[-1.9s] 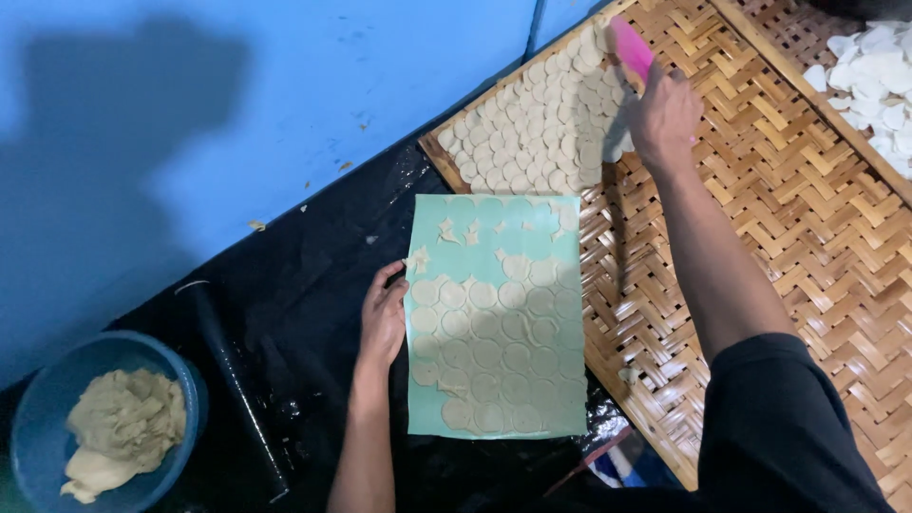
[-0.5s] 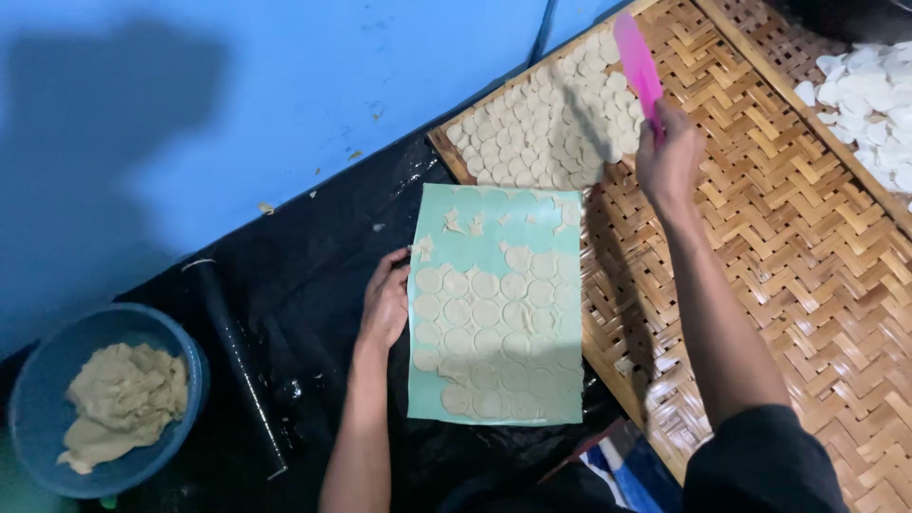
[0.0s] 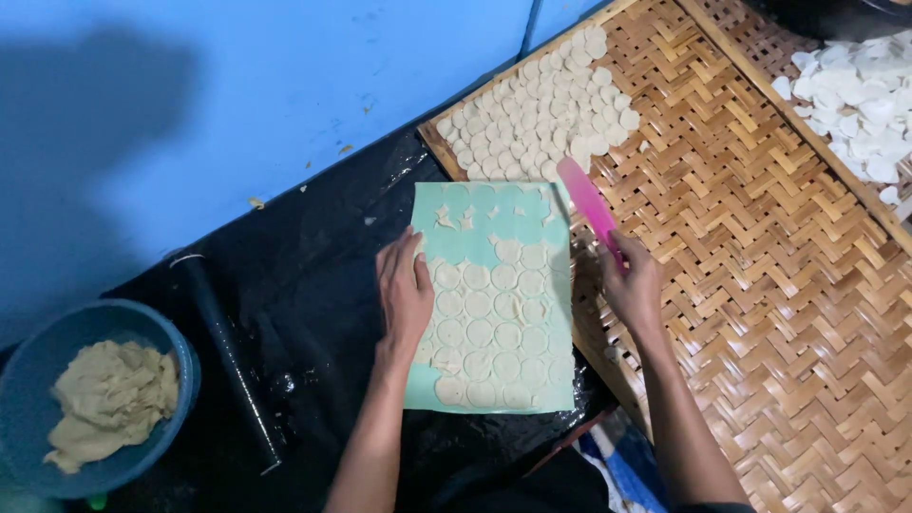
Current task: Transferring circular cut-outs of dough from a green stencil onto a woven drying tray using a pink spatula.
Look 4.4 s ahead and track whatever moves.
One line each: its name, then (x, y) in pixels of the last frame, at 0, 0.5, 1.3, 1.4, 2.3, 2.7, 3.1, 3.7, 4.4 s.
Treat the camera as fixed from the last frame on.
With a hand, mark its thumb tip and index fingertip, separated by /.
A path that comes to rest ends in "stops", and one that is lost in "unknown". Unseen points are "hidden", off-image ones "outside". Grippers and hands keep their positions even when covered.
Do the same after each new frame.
green stencil sheet: (490, 296) (493, 294) (490, 304) (490, 286) (490, 266) stops
pink spatula: (590, 204) (493, 245) (637, 254) (673, 248) (499, 260) (500, 260) (492, 255) (481, 270) (469, 294)
round dough cut-out: (507, 251) (507, 251) (507, 251) (507, 251) (507, 251) (507, 251) (454, 242) (443, 255) (422, 298)
left hand: (421, 259)/(419, 233) (401, 237)/(400, 223) (391, 242)/(412, 241) (375, 246)/(399, 237) (388, 316)/(409, 291) (389, 316)/(410, 293) (390, 317)/(410, 292) (385, 316)/(405, 291) (412, 316)/(403, 294)
right hand: (604, 248)/(611, 231) (525, 282)/(526, 269) (625, 300)/(628, 306) (645, 297)/(649, 300) (520, 307)/(522, 284) (522, 300)/(523, 288) (515, 291)/(518, 291) (520, 307)/(511, 302) (506, 322)/(502, 325)

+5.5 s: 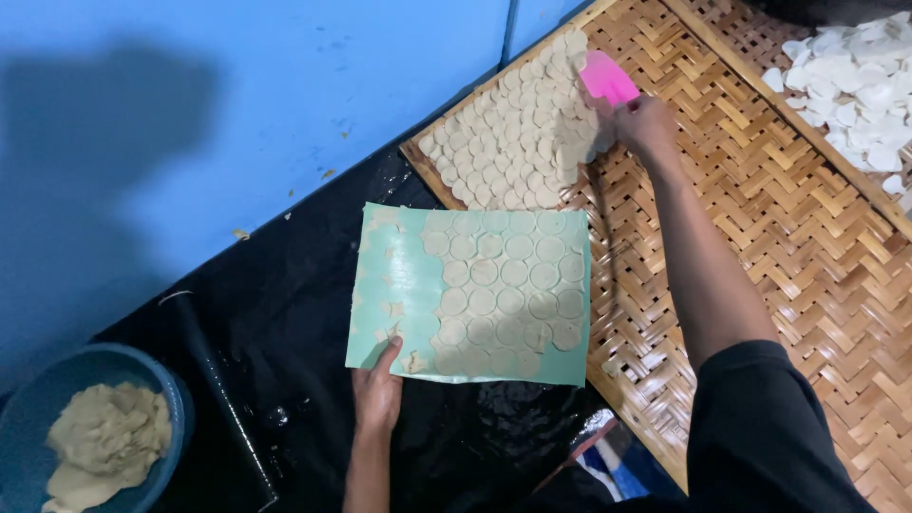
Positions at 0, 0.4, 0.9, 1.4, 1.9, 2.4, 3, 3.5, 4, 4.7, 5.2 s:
pink spatula: (610, 81) (596, 85) (555, 151) (437, 328) (440, 329) (484, 262) (477, 255) (476, 253) (464, 250) (514, 210) (617, 80)
round dough cut-out: (436, 242) (436, 242) (436, 242) (436, 242) (436, 242) (436, 242) (436, 242) (436, 242) (430, 239) (481, 184) (589, 58)
left hand: (397, 341)/(385, 318) (401, 341)/(386, 316) (401, 338)/(388, 316) (396, 334)/(392, 313) (398, 344)/(394, 315) (391, 349)/(398, 322) (394, 352)/(399, 326) (393, 351)/(400, 326) (393, 354)/(397, 326) (392, 353)/(397, 325) (385, 355)/(389, 328)
right hand: (619, 108)/(625, 111) (600, 118)/(619, 80) (571, 200)/(580, 184) (482, 356)/(480, 339) (476, 355)/(478, 341) (508, 305)/(511, 285) (500, 292)/(503, 284) (501, 289)/(509, 278) (497, 287)/(496, 273) (539, 246)/(536, 248) (629, 109)/(628, 116)

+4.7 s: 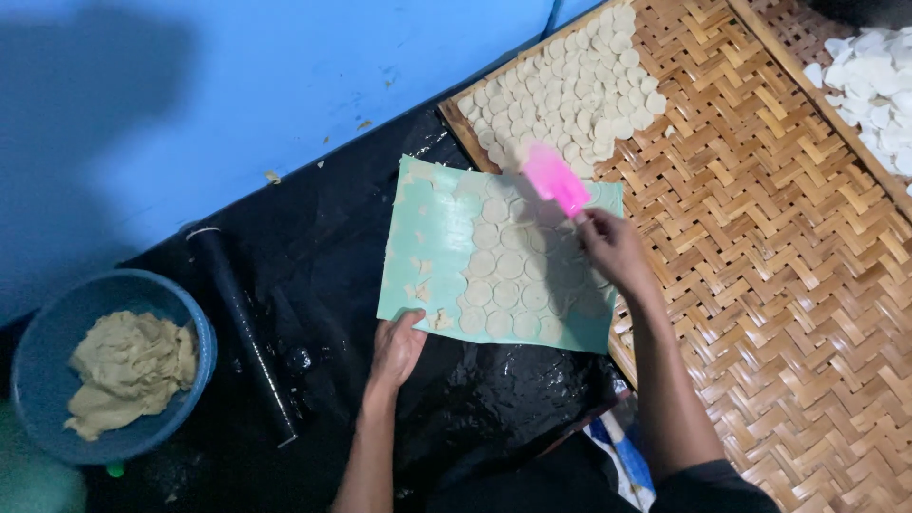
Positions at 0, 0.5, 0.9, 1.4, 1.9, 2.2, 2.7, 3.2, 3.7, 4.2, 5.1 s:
pink spatula: (556, 181) (672, 58) (669, 48) (616, 117) (539, 204) (530, 194) (521, 196) (518, 193) (679, 81) (677, 68) (553, 216)
round dough cut-out: (524, 151) (646, 32) (642, 32) hidden hidden hidden hidden hidden hidden hidden hidden
round dough cut-out: hidden (503, 187) (503, 187) (503, 187) (499, 183) (497, 181) (493, 177) (481, 170) (657, 49) (646, 49) hidden
right hand: (578, 219)/(573, 222) (681, 89)/(677, 97) (668, 86)/(681, 83) (635, 164)/(635, 151) (561, 242)/(563, 226) (552, 231)/(556, 214) (545, 231)/(544, 226) (546, 233)/(539, 226) (684, 120)/(673, 126) (680, 98)/(677, 105) (575, 255)/(577, 239)

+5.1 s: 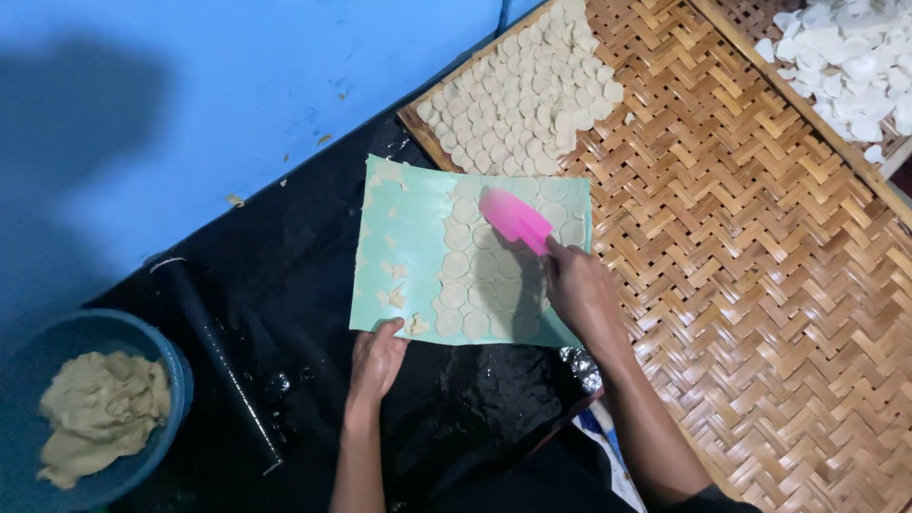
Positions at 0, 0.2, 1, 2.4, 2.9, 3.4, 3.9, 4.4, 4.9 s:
pink spatula: (519, 221) (512, 220) (504, 229) (609, 78) (527, 199) (516, 203) (537, 180) (648, 66) (648, 67)
round dough cut-out: hidden hidden hidden (496, 185) (491, 185) (486, 185) (499, 154) (622, 38) (616, 50)
right hand: (543, 258)/(545, 242) (540, 255)/(543, 240) (537, 263)/(531, 257) (624, 125)/(628, 109) (554, 235)/(553, 221) (544, 229)/(545, 224) (564, 225)/(556, 217) (658, 103)/(652, 107) (670, 105)/(667, 80)

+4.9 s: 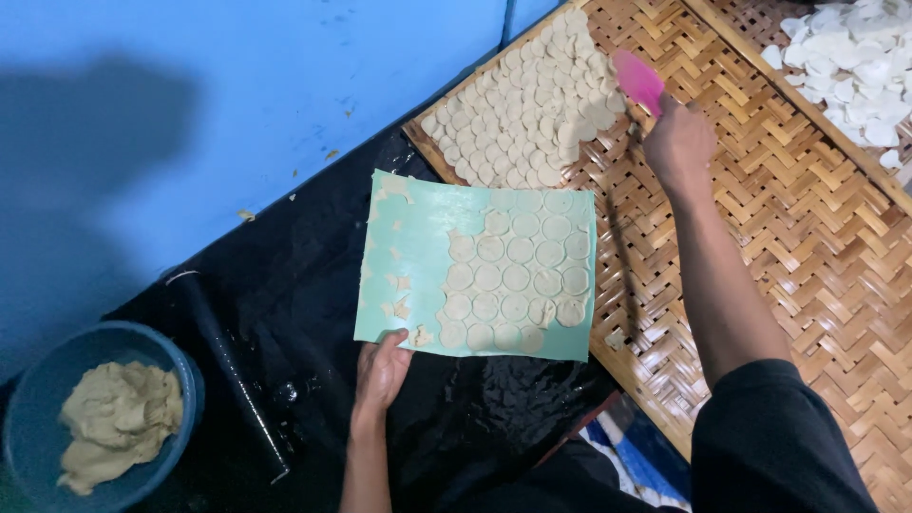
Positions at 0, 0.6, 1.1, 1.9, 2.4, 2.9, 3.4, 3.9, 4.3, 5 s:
pink spatula: (641, 84) (529, 229) (509, 251) (505, 251) (516, 239) (461, 275) (472, 280) (455, 269) (460, 244) (461, 283)
round dough cut-out: (462, 248) (462, 248) (462, 248) (460, 244) (473, 226) (413, 274) (416, 286) stops
left hand: (403, 331)/(406, 306) (403, 331)/(407, 301) (404, 329)/(412, 305) (403, 329)/(411, 304) (402, 332)/(408, 304) (402, 331)/(410, 308) (403, 331)/(406, 302) (392, 309)/(393, 291) stops
right hand: (663, 121)/(661, 96) (567, 261)/(566, 245) (544, 282)/(542, 267) (540, 285)/(540, 268) (557, 275)/(548, 268) (507, 301)/(498, 290) (514, 302)/(511, 289) (504, 290)/(493, 274) (500, 273)/(494, 258) (504, 304)/(498, 289)

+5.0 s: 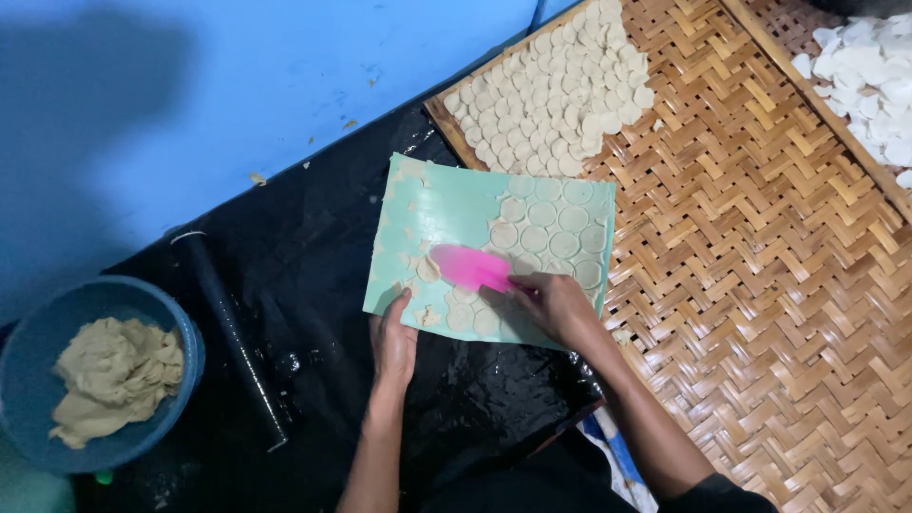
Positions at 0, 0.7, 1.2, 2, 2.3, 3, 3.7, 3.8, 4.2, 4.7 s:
pink spatula: (475, 269) (473, 279) (477, 294) (606, 175) (693, 87) (682, 89) (471, 278) (465, 278) (469, 267) (470, 280)
round dough cut-out: (428, 268) (429, 273) (433, 291) (588, 145) (670, 55) (653, 77) hidden hidden hidden hidden
left hand: (405, 293)/(406, 275) (403, 282)/(399, 268) (419, 281)/(406, 274) (418, 285)/(401, 276) (418, 286)/(405, 278) (419, 286)/(403, 279) (419, 285)/(404, 277) (420, 285)/(406, 279) (429, 285)/(406, 276) (427, 288)/(409, 277)
right hand: (517, 294)/(511, 279) (510, 303)/(507, 288) (516, 317)/(511, 305) (626, 220)/(625, 210) (699, 129)/(708, 120) (707, 138)/(704, 103) (521, 310)/(513, 286) (515, 311)/(505, 287) (523, 302)/(506, 278) (528, 282)/(493, 266)

